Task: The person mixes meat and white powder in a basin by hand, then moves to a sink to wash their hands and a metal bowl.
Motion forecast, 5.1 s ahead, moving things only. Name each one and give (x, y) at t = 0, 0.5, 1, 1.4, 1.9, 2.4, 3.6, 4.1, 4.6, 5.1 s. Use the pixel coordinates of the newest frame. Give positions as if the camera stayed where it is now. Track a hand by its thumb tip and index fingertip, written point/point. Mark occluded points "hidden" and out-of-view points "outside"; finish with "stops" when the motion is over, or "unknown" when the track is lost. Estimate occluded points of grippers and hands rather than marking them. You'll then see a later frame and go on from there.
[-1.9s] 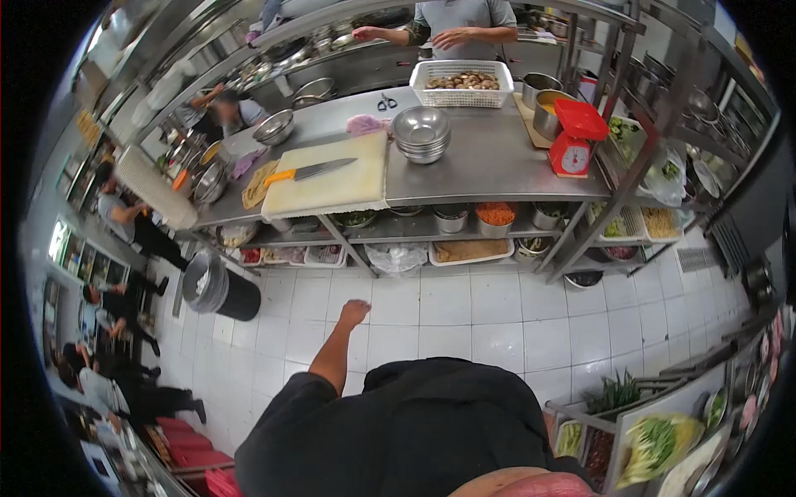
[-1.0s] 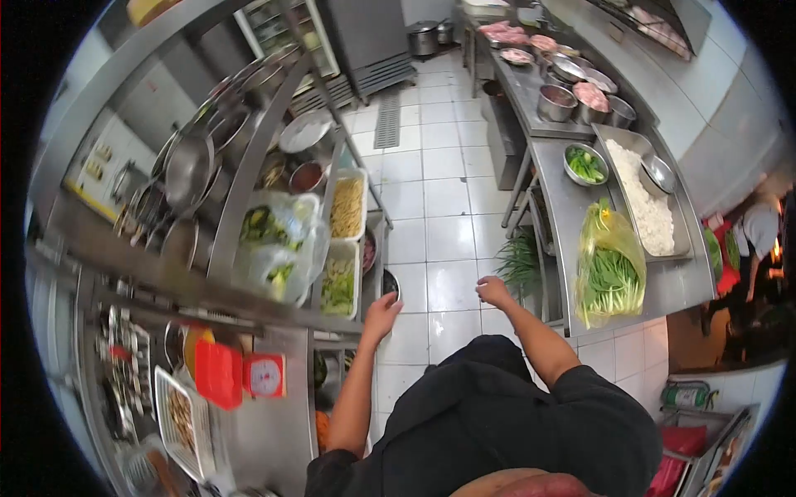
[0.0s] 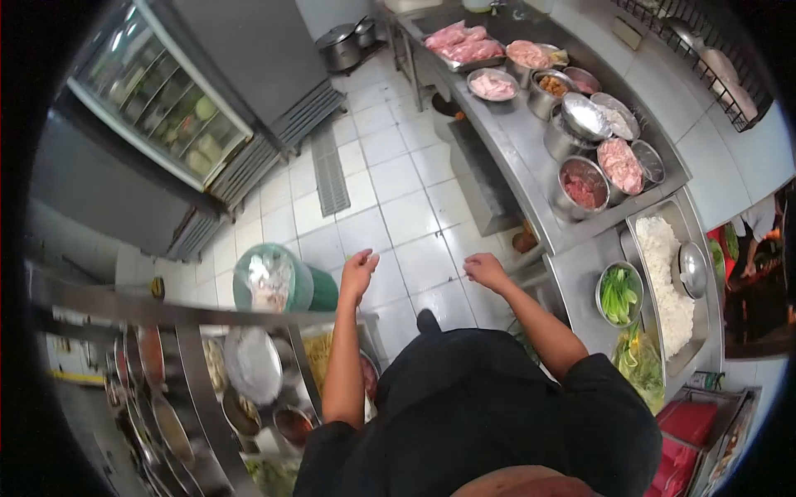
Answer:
left hand: (377, 259)/(372, 253) (333, 179)/(325, 182) (307, 260)/(308, 267) (293, 130)/(290, 135) (326, 49)/(325, 53) outside/(345, 4) outside outside outside outside
right hand: (467, 267)/(465, 264) (472, 189)/(470, 194) (369, 75)/(370, 78) (366, 49)/(371, 52) (373, 17)/(377, 22) outside outside outside outside outside

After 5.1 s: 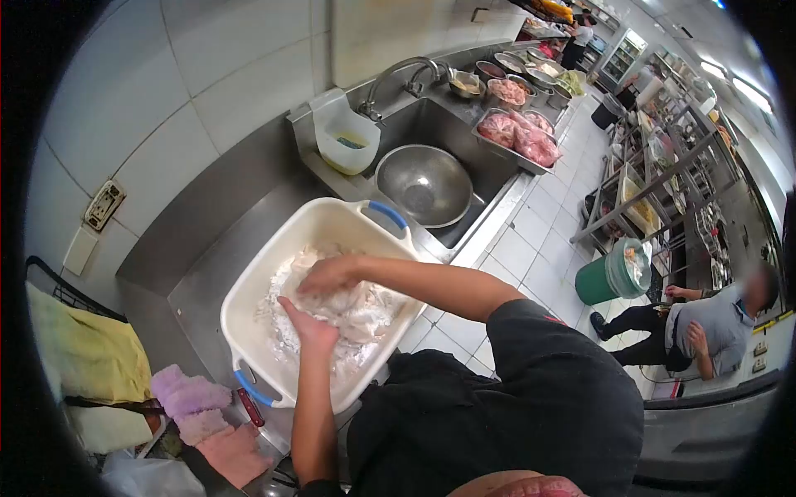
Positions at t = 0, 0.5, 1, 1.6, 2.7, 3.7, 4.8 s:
pale meat pieces with white powder: (333, 311) (331, 307) (329, 316) (316, 323) (310, 329) (307, 328) (304, 350)
left hand: (281, 297)/(313, 288) (295, 309)/(326, 296) (279, 342)/(298, 330) (282, 311)/(314, 301) (260, 343)/(278, 345) (283, 347)/(298, 366) (319, 334)/(314, 332)
right hand: (303, 293)/(304, 291) (319, 265)/(319, 273) (308, 278)/(303, 274) (308, 294)/(309, 291) (278, 301)/(274, 288) (281, 295)/(277, 285) (265, 310)/(257, 300)

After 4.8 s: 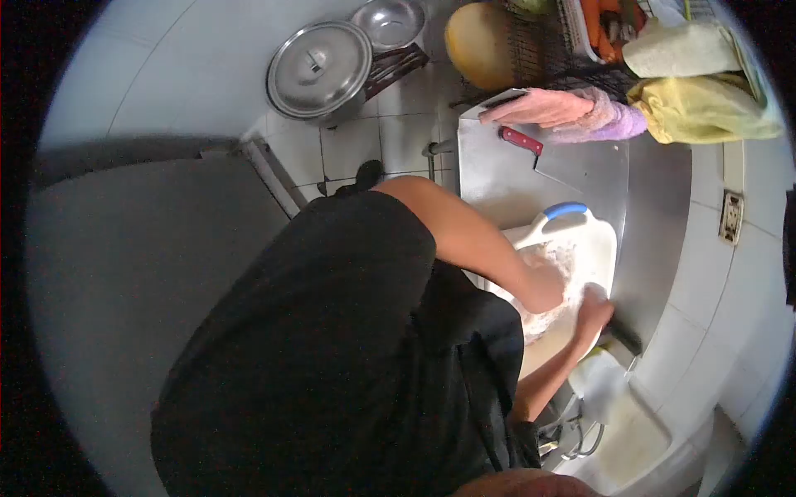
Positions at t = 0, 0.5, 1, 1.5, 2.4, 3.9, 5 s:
pale meat pieces with white powder: (544, 280) (527, 313) (531, 308) stops
small steel bowl: (388, 22) (388, 22) (388, 22) (388, 22) (388, 18) (391, 29) (414, 3)
left hand: (540, 300)/(542, 294) (537, 292)/(545, 290) (606, 188)/(592, 246) (326, 5)/(340, 13) (281, 51)/(287, 53) (276, 73)/(281, 76) (237, 99)/(240, 106)
right hand: (592, 285)/(600, 283) (582, 292)/(584, 297) (584, 313)/(585, 323) (403, 54)/(404, 57) (423, 40)/(421, 45) (414, 56)/(421, 53) (429, 18)/(438, 23)

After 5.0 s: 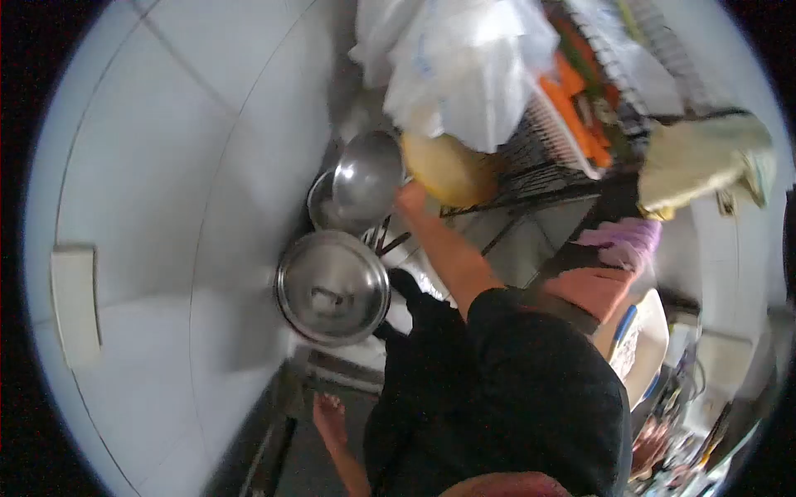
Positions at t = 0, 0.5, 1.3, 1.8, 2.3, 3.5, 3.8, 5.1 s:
pale meat pieces with white powder: (626, 344) (626, 344) (626, 344) (626, 344) (614, 348) (605, 339) (623, 348) (614, 348)
small steel bowl: (369, 176) (361, 193) (351, 195) stops
left hand: (315, 394)/(323, 398) (331, 385)/(338, 389) (344, 353)/(351, 351) (585, 399)/(588, 378) (642, 368)/(620, 362) (621, 381)/(616, 365) (648, 387)/(643, 372) (655, 348)/(645, 338)
right hand: (399, 188)/(409, 185) (389, 191)/(400, 189) (397, 297)/(385, 289) (661, 363)/(658, 352) (651, 345)/(643, 343) (627, 366)/(618, 366) (644, 366)/(635, 358) (653, 335)/(644, 326)

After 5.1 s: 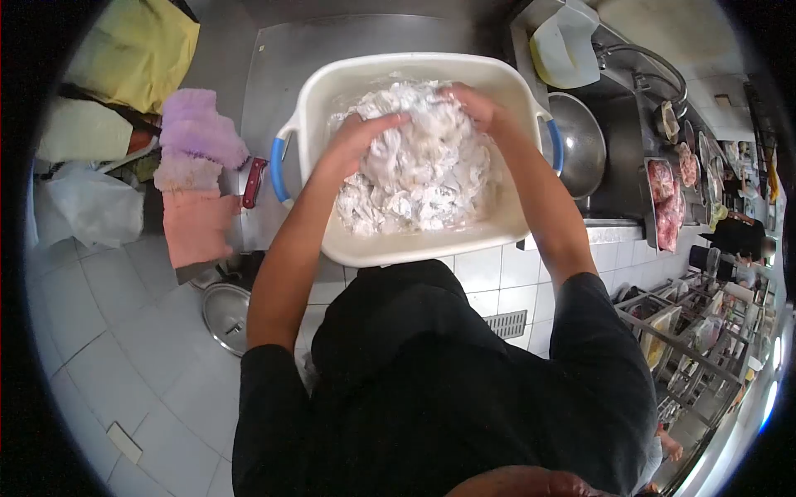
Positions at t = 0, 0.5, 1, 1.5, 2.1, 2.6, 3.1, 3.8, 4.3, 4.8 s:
pale meat pieces with white powder: (413, 159) (414, 157) (422, 147) (412, 148) (415, 153) (409, 145) (414, 148) (414, 149) (405, 144) (417, 143)
left hand: (404, 121)/(401, 119) (394, 226)/(409, 196) (401, 208)/(407, 184) (418, 202)/(372, 151) (379, 153)/(367, 149) (400, 197)/(355, 147) (376, 87)/(358, 103) (400, 158)/(397, 134) (401, 210)/(412, 187) (405, 203)/(408, 178)
right hand: (440, 91)/(432, 92) (441, 217)/(431, 180) (469, 147)/(477, 124) (440, 84)/(425, 93) (449, 205)/(448, 160) (445, 135)/(439, 98) (460, 81)/(451, 89) (436, 137)/(440, 120) (437, 153)/(437, 141) (476, 138)/(481, 134)

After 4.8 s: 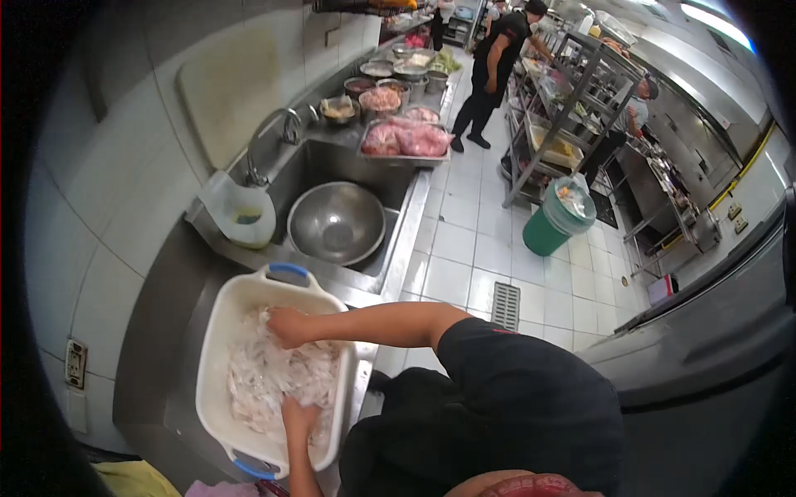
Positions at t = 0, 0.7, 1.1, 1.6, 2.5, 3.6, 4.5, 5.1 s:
left hand: (316, 407)/(301, 396) (291, 380)/(269, 380) (272, 393)/(259, 388) (224, 381)/(233, 385) (266, 403)/(250, 394) (281, 399)/(271, 400) (240, 366)/(240, 364) (292, 422)/(271, 401)
right hand: (281, 341)/(280, 334) (261, 348)/(269, 347) (277, 387)/(271, 377) (244, 319)/(252, 316) (273, 383)/(272, 362) (287, 354)/(284, 342) (234, 339)/(235, 347) (308, 377)/(291, 372)

